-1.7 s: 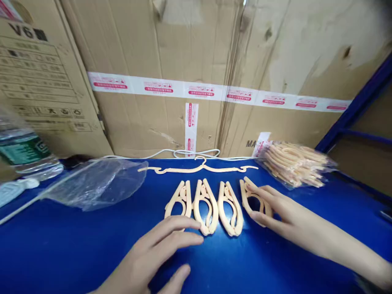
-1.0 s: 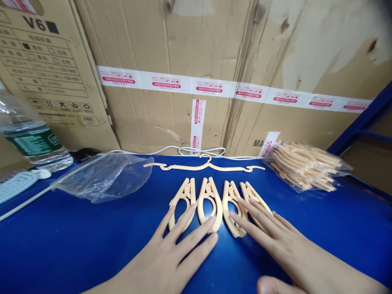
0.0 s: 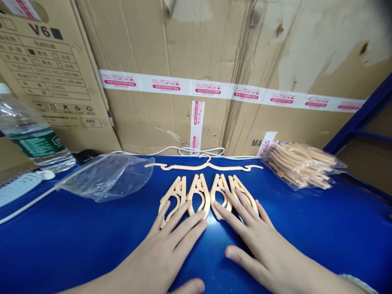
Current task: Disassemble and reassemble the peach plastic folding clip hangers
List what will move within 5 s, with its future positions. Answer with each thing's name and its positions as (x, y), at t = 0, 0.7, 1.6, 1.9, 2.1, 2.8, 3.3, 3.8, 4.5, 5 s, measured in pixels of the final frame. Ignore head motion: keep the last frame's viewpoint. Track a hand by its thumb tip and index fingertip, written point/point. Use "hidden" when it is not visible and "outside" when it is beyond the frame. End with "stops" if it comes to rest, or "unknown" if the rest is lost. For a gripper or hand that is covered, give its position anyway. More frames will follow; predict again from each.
peach folding clip hanger: (206, 165) (206, 165) (211, 164) (225, 144) (222, 152) (203, 179) (206, 183) (207, 187) (209, 242) (209, 236)
left hand: (199, 283)/(211, 225) (197, 264)/(206, 234) (184, 252)/(197, 233) (169, 196)/(172, 179) (162, 184)/(160, 169) (175, 196)/(176, 181) (175, 198)/(173, 193) (173, 196)/(169, 186) (195, 225)/(195, 216) (194, 232)/(192, 230)
right hand: (222, 249)/(214, 203) (238, 222)/(232, 186) (240, 171)/(244, 174) (265, 174)/(268, 176) (262, 183)/(263, 184) (254, 205)/(244, 196) (274, 197)/(253, 185) (255, 191)/(250, 182) (236, 250)/(222, 234) (237, 255)/(219, 228)

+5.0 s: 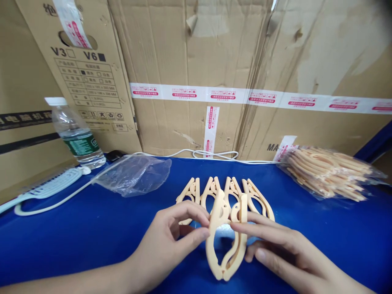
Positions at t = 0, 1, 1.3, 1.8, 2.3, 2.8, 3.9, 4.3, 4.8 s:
peach folding clip hanger: (189, 196) (189, 196) (189, 196) (189, 198) (190, 181) (189, 176) stops
peach folding clip hanger: (211, 194) (211, 194) (211, 194) (214, 199) (209, 182) (207, 175) stops
peach folding clip hanger: (233, 194) (233, 194) (233, 194) (233, 194) (229, 180) (223, 169) stops
peach folding clip hanger: (258, 200) (258, 200) (258, 200) (260, 204) (249, 184) (241, 174) stops
peach folding clip hanger: (227, 235) (288, 196) (288, 200) (287, 206) (272, 190) (263, 179) (266, 181) stops
clear plastic bag: (135, 176) (135, 176) (135, 176) (135, 176) (135, 176) (124, 174) (227, 222) (227, 235) (215, 228)
left hand: (212, 229)/(210, 228) (211, 251)/(225, 240) (206, 247)/(226, 228) (210, 253)/(225, 220) (217, 225)/(219, 190) (178, 193)/(183, 183) outside outside outside
right hand: (255, 258)/(236, 229) (286, 190)/(272, 183) (277, 192)/(269, 189) (284, 251)/(262, 199) (235, 219)/(232, 185) (237, 217)/(229, 189) (270, 182)/(258, 176) (270, 193)/(257, 177) (236, 254)/(220, 204)

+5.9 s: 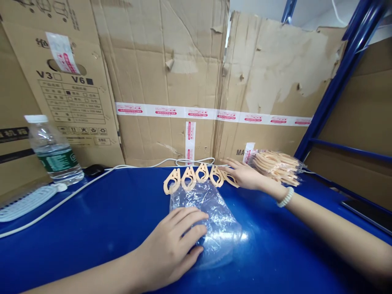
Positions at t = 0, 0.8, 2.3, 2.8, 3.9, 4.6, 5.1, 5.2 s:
peach folding clip hanger: (216, 176) (216, 176) (216, 176) (216, 176) (239, 191) (189, 206) (187, 216) (187, 216)
peach folding clip hanger: (230, 177) (242, 182) (216, 239) (209, 196) (209, 206) stops
clear plastic bag: (205, 222) (206, 223) (203, 221) (197, 222) (202, 228) (196, 221) (200, 223) (200, 220)
left hand: (198, 242)/(208, 235) (198, 243)/(206, 245) (196, 237)/(207, 218) (196, 239)/(207, 223) (186, 225)/(197, 217) (186, 223)/(196, 218) (196, 237)/(199, 220) (195, 234)/(197, 225)
right hand: (231, 176)/(217, 169) (253, 183)/(236, 181) (230, 285)/(217, 282) (212, 211)/(210, 209) (258, 188)/(255, 186) (196, 238)/(191, 229) (213, 170)/(199, 170) (212, 172)/(197, 170)

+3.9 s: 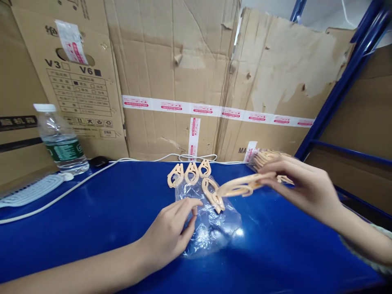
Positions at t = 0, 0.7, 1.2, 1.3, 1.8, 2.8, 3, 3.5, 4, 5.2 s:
peach folding clip hanger: (192, 173) (192, 173) (192, 173) (192, 173) (192, 173) (192, 173) (192, 173) (192, 173) (198, 175) (205, 179)
peach folding clip hanger: (205, 168) (205, 168) (205, 168) (204, 169) (226, 177) outside (230, 290) (180, 218) stops
peach folding clip hanger: (244, 185) (192, 199) (190, 210) stops
clear plastic bag: (208, 217) (202, 211) (205, 213) (205, 211) (207, 215) (207, 245) (209, 246) (209, 251) (208, 244) (207, 245)
left hand: (191, 215)/(203, 208) (192, 213)/(202, 209) (200, 227)/(203, 211) (199, 225)/(201, 216) (198, 227)/(203, 235) (186, 246)/(193, 254) (189, 239)/(196, 243) (187, 243)/(195, 246) (190, 253)/(202, 262) (194, 256)/(206, 263)
right hand: (263, 182)/(260, 180) (201, 227)/(195, 220) (216, 166)/(202, 165) (215, 169)/(200, 166) (234, 180)/(230, 180) outside outside (207, 201)/(196, 202) (209, 178)/(197, 172) (217, 181)/(208, 180)

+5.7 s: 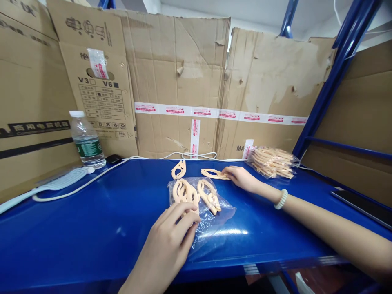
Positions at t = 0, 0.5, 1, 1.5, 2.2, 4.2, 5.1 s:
peach folding clip hanger: (179, 170) (179, 170) (179, 170) (179, 170) (179, 170) (179, 170) (218, 187)
peach folding clip hanger: (215, 174) (218, 175) (236, 174) (208, 205) (208, 200) (205, 196) (205, 196)
clear plastic bag: (202, 212) (202, 213) (202, 212) (197, 208) (195, 207) hidden (204, 214)
left hand: (193, 221)/(203, 226) (194, 221)/(202, 226) (191, 219)/(203, 206) (184, 218)/(203, 202) (219, 226)/(220, 213) unknown
right hand: (228, 175)/(221, 175) (228, 181)/(224, 180) (253, 184)/(245, 179) (205, 233)/(202, 229) (242, 204)/(222, 198) (198, 163)/(190, 165) (234, 187)/(230, 182)

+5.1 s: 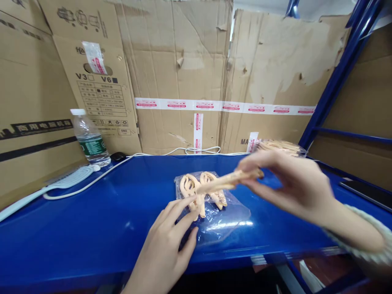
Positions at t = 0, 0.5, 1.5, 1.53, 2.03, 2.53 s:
peach folding clip hanger: (228, 180) (208, 189) (211, 206) (211, 207) (212, 207) (298, 208)
peach folding clip hanger: (213, 193) (213, 193) (219, 206) (219, 206) (219, 207) (305, 210)
peach folding clip hanger: (189, 193) (189, 193) (191, 215) (191, 215) (189, 214) (280, 210)
peach folding clip hanger: (197, 196) (197, 196) (198, 217) (198, 217) (197, 215) (286, 213)
peach folding clip hanger: (215, 195) (215, 195) (226, 208) (226, 208) (225, 208) (319, 211)
clear plastic bag: (212, 207) (205, 207) (211, 215) (211, 215) (208, 215) (294, 210)
left hand: (191, 224)/(205, 214) (194, 221)/(204, 197) (179, 227)/(178, 211) (179, 228)/(180, 212) (185, 258)/(182, 244) (263, 199)/(270, 216)
right hand: (245, 179)/(241, 174) (214, 212)/(207, 205) (245, 206)/(244, 207) (243, 206)/(243, 203) (245, 247)/(236, 223) (350, 201)/(343, 209)

